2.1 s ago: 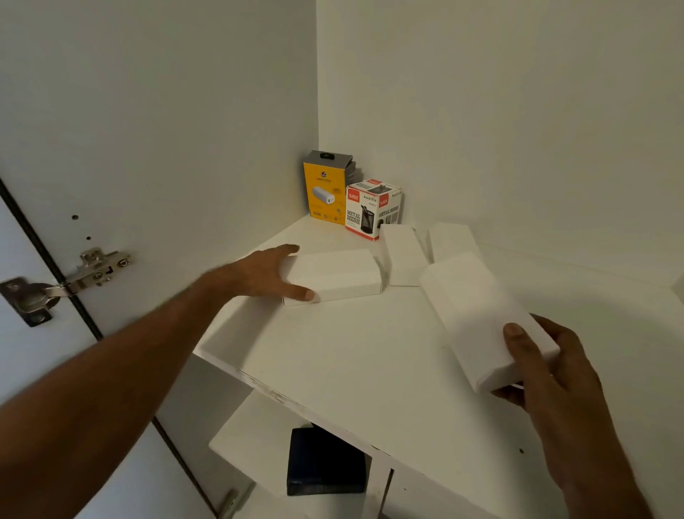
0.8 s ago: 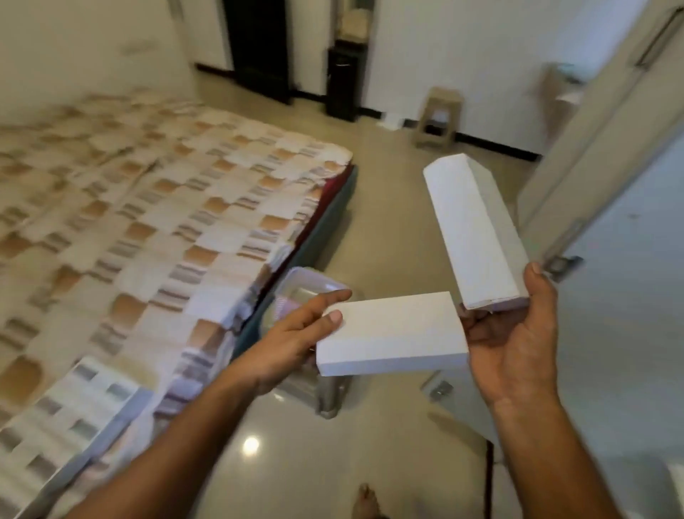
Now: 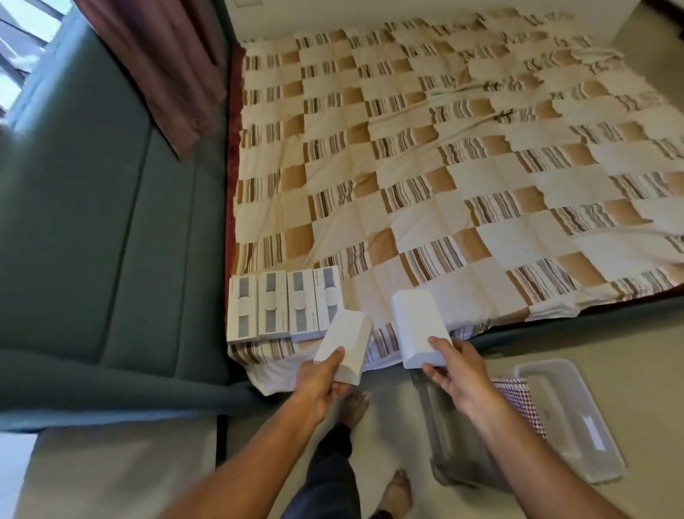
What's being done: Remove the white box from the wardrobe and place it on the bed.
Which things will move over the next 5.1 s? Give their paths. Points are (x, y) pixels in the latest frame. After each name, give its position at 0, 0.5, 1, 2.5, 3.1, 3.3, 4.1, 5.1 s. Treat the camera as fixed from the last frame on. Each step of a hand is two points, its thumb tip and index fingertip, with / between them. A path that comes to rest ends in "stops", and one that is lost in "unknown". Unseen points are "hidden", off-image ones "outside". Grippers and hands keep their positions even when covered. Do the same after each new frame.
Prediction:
plain white box: (344, 345) (364, 267) (361, 278) hidden hidden hidden hidden hidden
plain white box: (420, 326) (406, 294) (392, 305) hidden hidden hidden hidden hidden
left hand: (346, 348)/(338, 354) (373, 297)/(364, 308) (369, 315)/(372, 324) unknown
right hand: (427, 336)/(438, 335) (407, 291)/(421, 291) (396, 309)/(404, 310) unknown

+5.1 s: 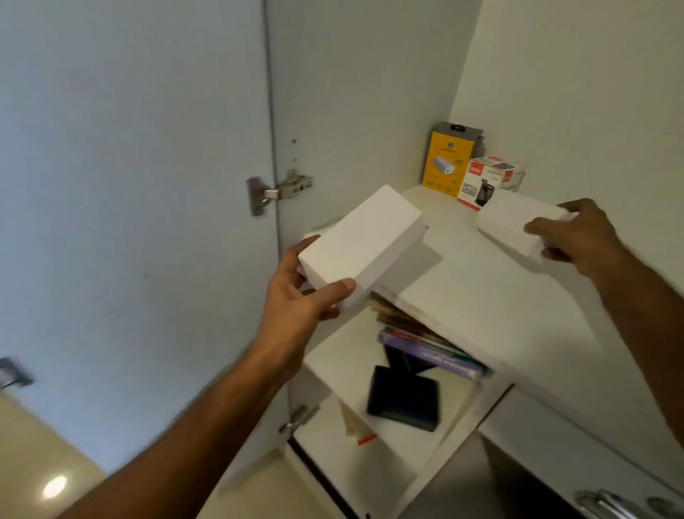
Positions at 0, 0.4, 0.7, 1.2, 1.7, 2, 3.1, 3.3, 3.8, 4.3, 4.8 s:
plain white box: (362, 245) outside outside hidden hidden hidden hidden hidden hidden hidden hidden
plain white box: (520, 223) (239, 409) outside outside hidden hidden hidden hidden hidden hidden hidden
left hand: (354, 283)/(324, 239) outside outside unknown

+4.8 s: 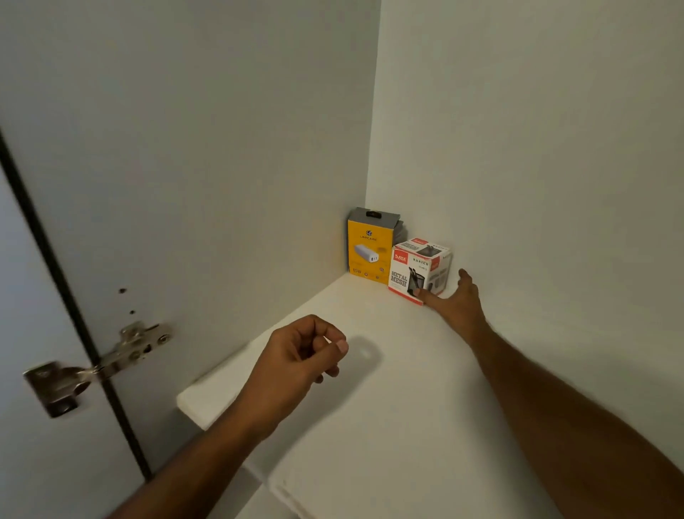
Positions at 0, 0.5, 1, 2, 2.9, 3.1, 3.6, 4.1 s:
red and white metal mesh box: (420, 271) (427, 278) (458, 288) (200, 393) hidden hidden hidden hidden
left hand: (340, 345)/(341, 347) (354, 263)/(354, 227) (370, 248)/(373, 220) unknown
right hand: (414, 292)/(460, 274) (430, 293)/(447, 273) (460, 307)/(478, 280) (214, 461)/(193, 422) unknown

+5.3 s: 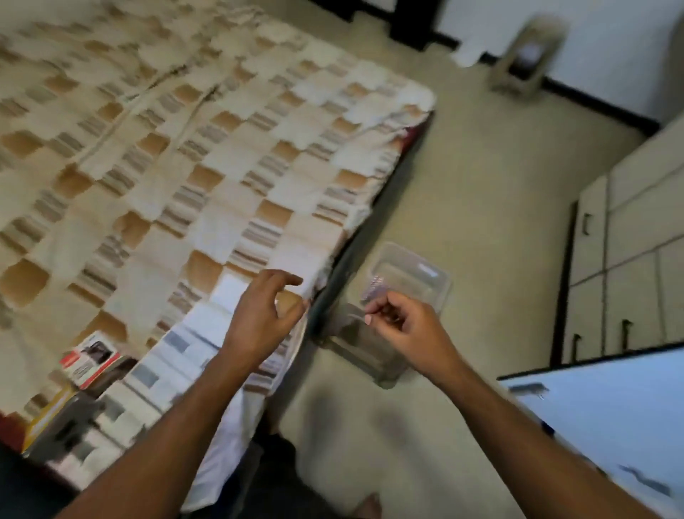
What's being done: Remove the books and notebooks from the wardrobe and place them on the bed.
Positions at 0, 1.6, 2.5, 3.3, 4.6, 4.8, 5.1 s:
purple Quantitative Aptitude book: outside outside outside outside outside outside (505, 380)
left hand: (314, 304)/(309, 287) outside outside outside outside (667, 443)/(645, 402) (502, 390)/(474, 358)
right hand: (377, 324)/(377, 321) outside outside outside outside outside/(683, 460) (516, 500)/(495, 394)

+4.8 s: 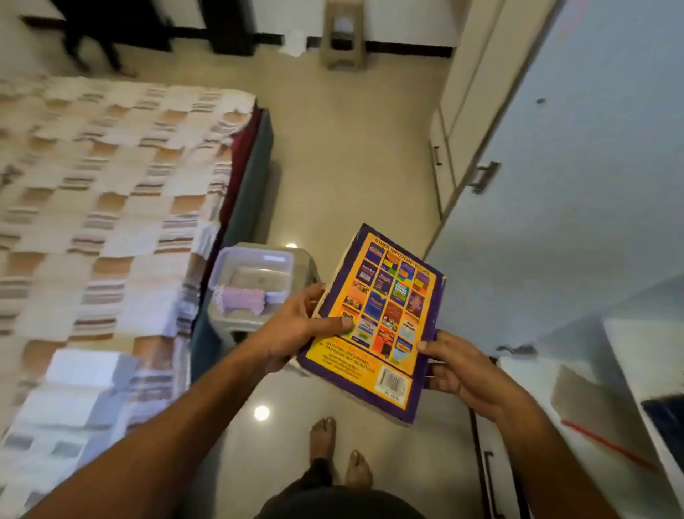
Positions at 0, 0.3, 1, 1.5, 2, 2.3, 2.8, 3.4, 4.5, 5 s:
purple Quantitative Aptitude book: (374, 321) (212, 343) (66, 308) (104, 315) (108, 312) (113, 319) stops
dark blue hardcover book: (667, 433) (667, 433) (667, 433) (667, 433) (667, 433) (667, 433) (667, 433) (667, 433) (647, 431) (628, 413)
left hand: (344, 332)/(341, 305) (217, 353)/(198, 336) (2, 285)/(1, 290) outside (4, 273)/(5, 272) (24, 248)/(34, 245) (214, 257)/(223, 253) (629, 384)/(623, 380) (661, 402)/(618, 393) (659, 407)/(629, 394)
right hand: (405, 345)/(402, 333) (209, 446)/(219, 359) (106, 305)/(105, 288) (124, 311)/(135, 305) (139, 314)/(137, 309) (150, 287)/(149, 285) (278, 301)/(280, 301) (626, 416)/(620, 408) (670, 422)/outside (651, 421)/(657, 438)

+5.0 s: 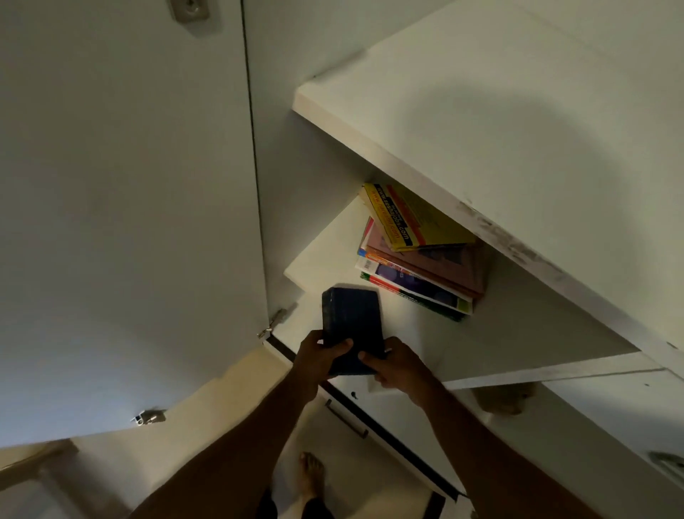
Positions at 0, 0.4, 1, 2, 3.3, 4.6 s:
dark blue hardcover book: (353, 329) (295, 368) (266, 425) (227, 403) hidden hidden
yellow paperback book: (415, 219) (415, 219) (420, 217) (407, 245) outside outside
left hand: (350, 341)/(334, 335) (281, 375)/(280, 367) (253, 425)/(247, 413) (212, 412)/(219, 396) unknown
right hand: (356, 351)/(372, 345) (352, 305)/(354, 309) (383, 247)/(408, 235) (400, 277)/(402, 287) outside outside

